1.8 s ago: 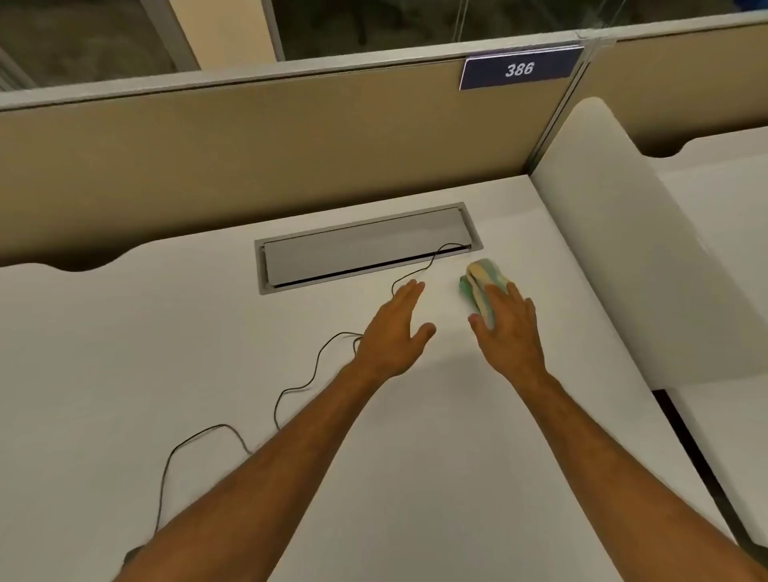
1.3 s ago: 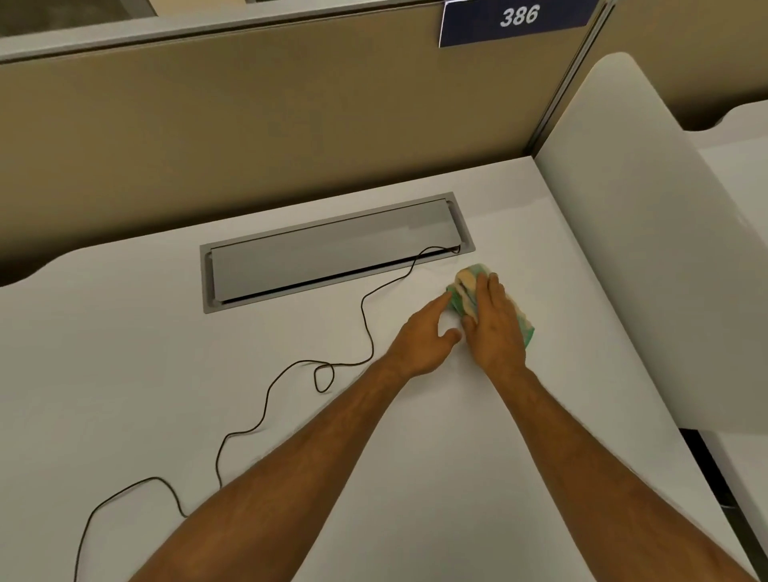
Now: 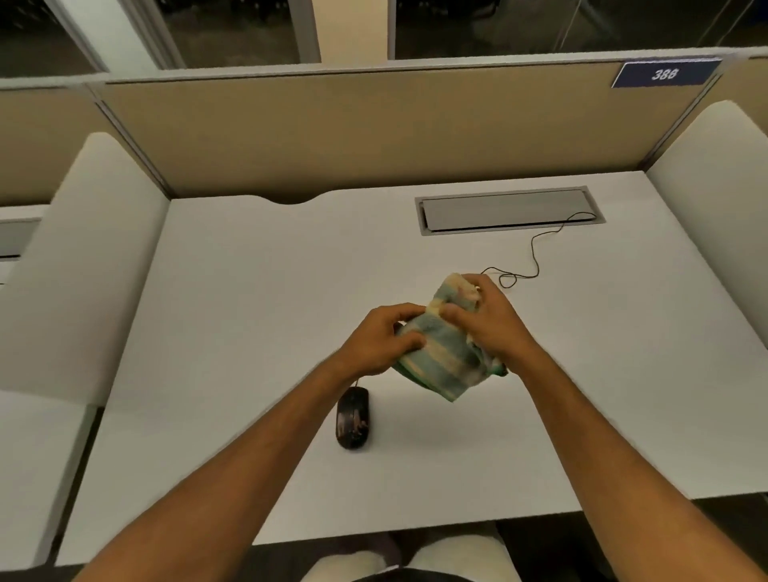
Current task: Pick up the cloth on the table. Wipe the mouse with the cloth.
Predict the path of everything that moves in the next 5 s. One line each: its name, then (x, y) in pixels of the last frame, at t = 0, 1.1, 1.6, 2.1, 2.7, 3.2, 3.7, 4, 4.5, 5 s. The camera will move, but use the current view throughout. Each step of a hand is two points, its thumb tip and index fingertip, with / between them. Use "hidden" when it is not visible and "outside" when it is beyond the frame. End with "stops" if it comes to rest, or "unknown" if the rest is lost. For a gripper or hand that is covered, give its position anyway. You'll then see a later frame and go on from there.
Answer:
green and yellow striped cloth: (449, 342) (386, 400) (389, 402) (402, 424) (387, 405) (408, 418) (386, 393) (393, 430) (392, 392) (405, 422)
left hand: (421, 337)/(430, 315) (348, 457)/(336, 380) (353, 451)/(339, 382) stops
right hand: (443, 305)/(454, 281) (400, 409)/(382, 371) (387, 424)/(360, 393) (396, 471)/(372, 434) (375, 445)/(359, 409) (399, 449)/(388, 415) (377, 433)/(355, 401) (389, 473)/(363, 440) (382, 430)/(362, 396) (401, 459)/(382, 431)

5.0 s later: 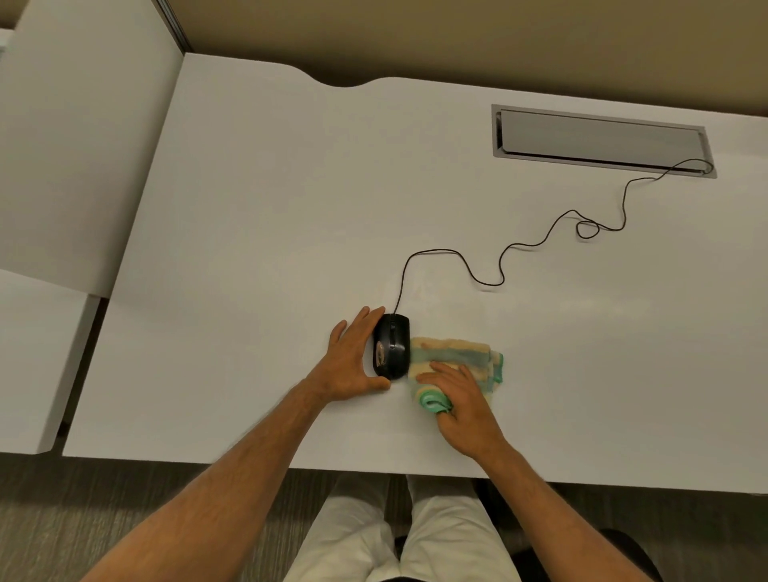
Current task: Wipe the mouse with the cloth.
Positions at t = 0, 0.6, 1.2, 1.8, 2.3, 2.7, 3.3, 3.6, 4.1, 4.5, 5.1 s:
green and yellow striped cloth: (454, 370) (450, 392) (423, 389) (296, 300) (347, 306) (352, 323) (340, 337) (351, 330) (365, 350) (337, 296) (353, 317)
left hand: (392, 383)/(378, 311) (392, 382)/(378, 310) (396, 404)/(408, 347) (266, 294)/(269, 282) (368, 341)/(368, 320) (364, 371)/(370, 330) (316, 363)/(315, 333) (363, 363)/(364, 326) (384, 402)/(385, 372) (356, 325)/(347, 303) (364, 349)/(372, 334)
right hand: (442, 406)/(425, 374) (433, 433)/(414, 403) (428, 363)/(420, 352) (440, 338)/(433, 332) (387, 377)/(410, 315) (386, 377)/(404, 315) (386, 378)/(406, 314) (392, 379)/(405, 314) (387, 370)/(400, 318) (390, 376)/(405, 314) (391, 376)/(404, 313)

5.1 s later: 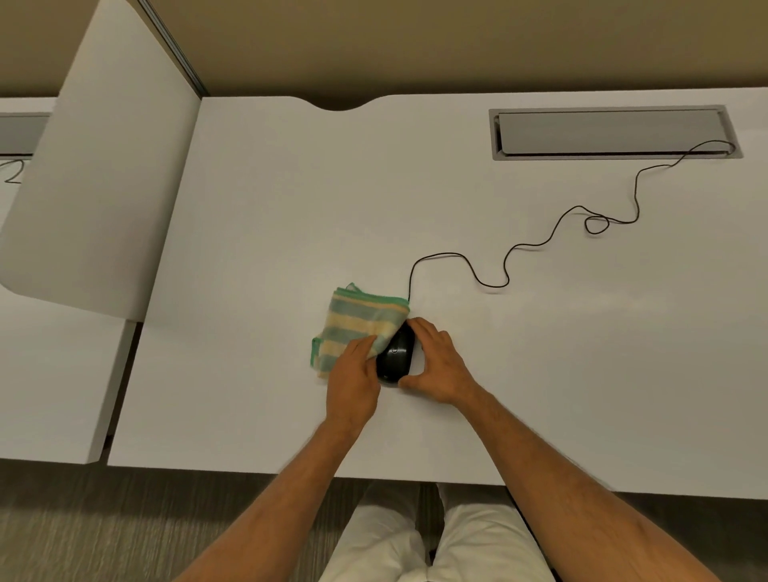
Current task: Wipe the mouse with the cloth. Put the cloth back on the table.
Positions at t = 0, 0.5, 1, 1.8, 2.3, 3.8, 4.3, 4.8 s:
green and yellow striped cloth: (358, 328) (343, 303) (357, 326) (384, 338) (384, 355) (601, 271) outside (756, 192)
left hand: (369, 358)/(377, 343) (351, 329)/(355, 312) (370, 355)/(379, 343) (399, 368)/(399, 352) (370, 366)/(377, 355) (607, 236)/(617, 189) outside/(744, 139) (744, 170)/(730, 164)
right hand: (397, 383)/(408, 321) (398, 383)/(409, 319) (397, 382)/(409, 318) (389, 377)/(405, 333) (400, 380)/(428, 311) (622, 256)/(603, 225) outside (766, 194)/outside

